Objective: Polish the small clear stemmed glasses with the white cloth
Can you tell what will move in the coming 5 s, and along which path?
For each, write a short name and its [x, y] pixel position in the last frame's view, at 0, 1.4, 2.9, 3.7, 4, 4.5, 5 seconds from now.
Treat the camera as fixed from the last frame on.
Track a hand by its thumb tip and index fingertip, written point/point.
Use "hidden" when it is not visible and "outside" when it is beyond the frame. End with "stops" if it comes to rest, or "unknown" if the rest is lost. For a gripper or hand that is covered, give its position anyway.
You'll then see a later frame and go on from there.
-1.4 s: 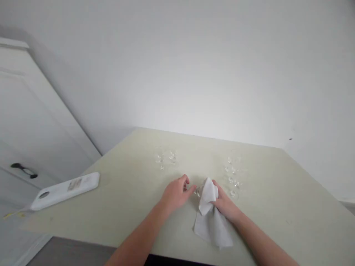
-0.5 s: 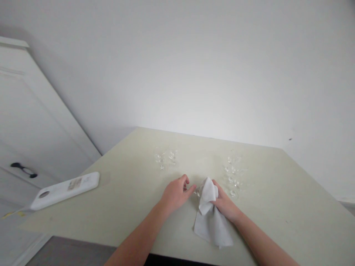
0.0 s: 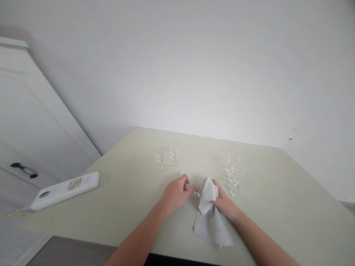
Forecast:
white cloth: [211, 217] [212, 216] [211, 217] [216, 221] [218, 223] [222, 221] [220, 240]
small clear stemmed glass: [199, 191] [199, 190] [198, 189] [199, 196] [199, 196] [202, 197] [200, 172]
left hand: [194, 186]/[189, 186] [194, 186]/[189, 186] [185, 172]/[184, 184] [190, 174]/[189, 189] [190, 174]/[189, 189] [200, 203]/[197, 192] [200, 184]/[202, 181]
right hand: [205, 199]/[207, 189] [206, 199]/[207, 189] [206, 201]/[203, 181] unknown

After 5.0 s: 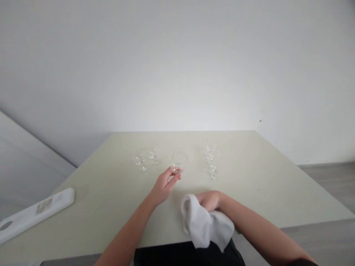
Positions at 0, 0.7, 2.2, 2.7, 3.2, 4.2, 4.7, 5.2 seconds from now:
white cloth: [202, 219] [199, 247] [201, 240] [195, 216] [195, 201] [184, 192] [191, 181] [192, 202]
small clear stemmed glass: [178, 166] [221, 188] [199, 150] stops
small clear stemmed glass: [153, 155] [153, 155] [153, 155] hidden hidden [178, 176] [186, 189] [183, 179]
left hand: [180, 176]/[182, 173] [221, 197]/[222, 193] [200, 158]/[200, 156] [172, 160]/[165, 150] [167, 157]/[160, 147] [184, 181]/[184, 174] [192, 197]/[193, 187] [177, 180]/[179, 177]

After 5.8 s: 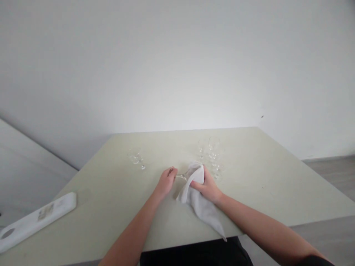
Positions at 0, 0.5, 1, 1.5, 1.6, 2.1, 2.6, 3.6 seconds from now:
right hand: [191, 184]/[194, 169] [190, 186]/[191, 172] [193, 177]/[190, 175] [190, 183]/[190, 173] stops

